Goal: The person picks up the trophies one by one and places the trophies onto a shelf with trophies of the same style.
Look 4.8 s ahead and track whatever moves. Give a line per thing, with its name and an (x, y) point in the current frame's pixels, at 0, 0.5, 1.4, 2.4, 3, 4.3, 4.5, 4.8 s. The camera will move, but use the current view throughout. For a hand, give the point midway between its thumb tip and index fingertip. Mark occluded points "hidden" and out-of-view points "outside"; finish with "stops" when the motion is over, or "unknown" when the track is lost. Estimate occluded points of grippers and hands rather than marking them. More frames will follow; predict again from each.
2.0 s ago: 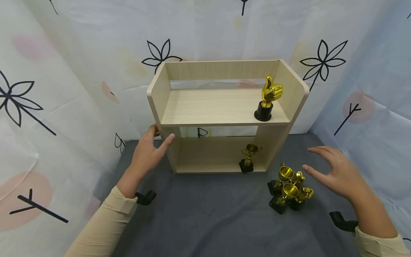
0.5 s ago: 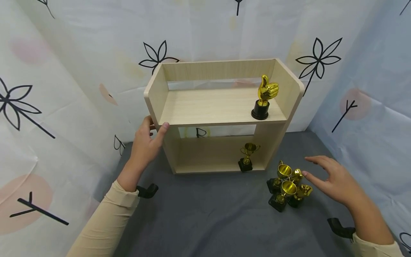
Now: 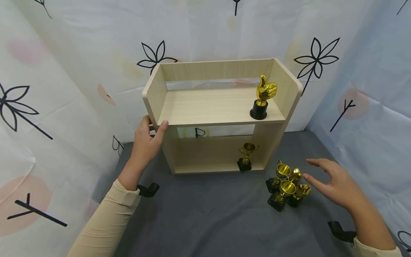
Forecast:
right hand: (305, 171) (307, 172) (308, 180) (302, 186) (300, 188) (298, 190) stops

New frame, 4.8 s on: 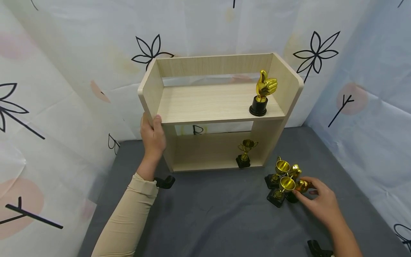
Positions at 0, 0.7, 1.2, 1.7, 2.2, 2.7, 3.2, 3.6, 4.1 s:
gold thumbs-up trophy with black base: (299, 189) (302, 190) (304, 188) (307, 186) (310, 185) (313, 182) (317, 177) (317, 173) (316, 171)
right hand: (297, 187) (301, 186) (304, 185) (307, 183) (311, 181) (317, 178) (328, 172) (331, 170) (327, 167)

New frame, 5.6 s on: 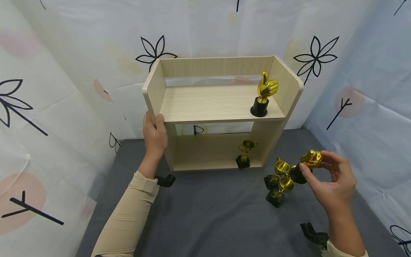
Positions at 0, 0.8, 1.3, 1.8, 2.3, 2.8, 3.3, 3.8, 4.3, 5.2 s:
gold thumbs-up trophy with black base: (306, 165) (305, 162) (303, 160) (301, 158) (299, 155) (296, 153) (293, 150) (291, 148) (287, 144) (280, 137)
right hand: (315, 159) (313, 155) (311, 153) (308, 150) (306, 148) (303, 144) (299, 141) (296, 139) (292, 136) (285, 129)

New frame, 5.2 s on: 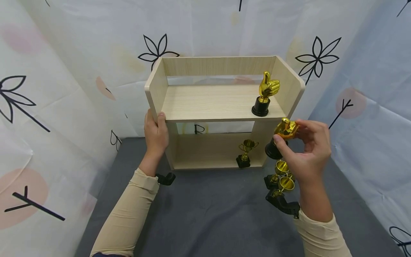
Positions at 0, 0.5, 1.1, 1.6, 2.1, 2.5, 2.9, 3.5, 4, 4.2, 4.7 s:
gold thumbs-up trophy with black base: (281, 136) (275, 130) (268, 124) (262, 117) (255, 113) (252, 109) (245, 106) (244, 103) (241, 100) (239, 99) (237, 97)
right hand: (286, 129) (280, 122) (272, 116) (265, 110) (258, 104) (253, 100) (247, 98) (244, 95) (241, 92) (239, 91) (236, 89)

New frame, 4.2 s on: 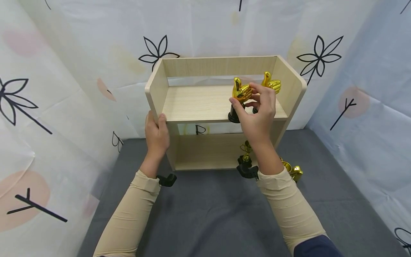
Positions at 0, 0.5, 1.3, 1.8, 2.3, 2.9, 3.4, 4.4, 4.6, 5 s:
right hand: (239, 91) (236, 89) (236, 90) (240, 95) (243, 101) (252, 105) (256, 107) (266, 114) (268, 116) (274, 118)

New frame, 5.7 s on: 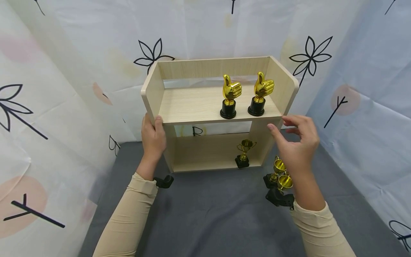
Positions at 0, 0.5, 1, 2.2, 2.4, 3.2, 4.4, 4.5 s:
right hand: (277, 122) (291, 123) (298, 132) (296, 150) (296, 151) (298, 157) (292, 166) (292, 166)

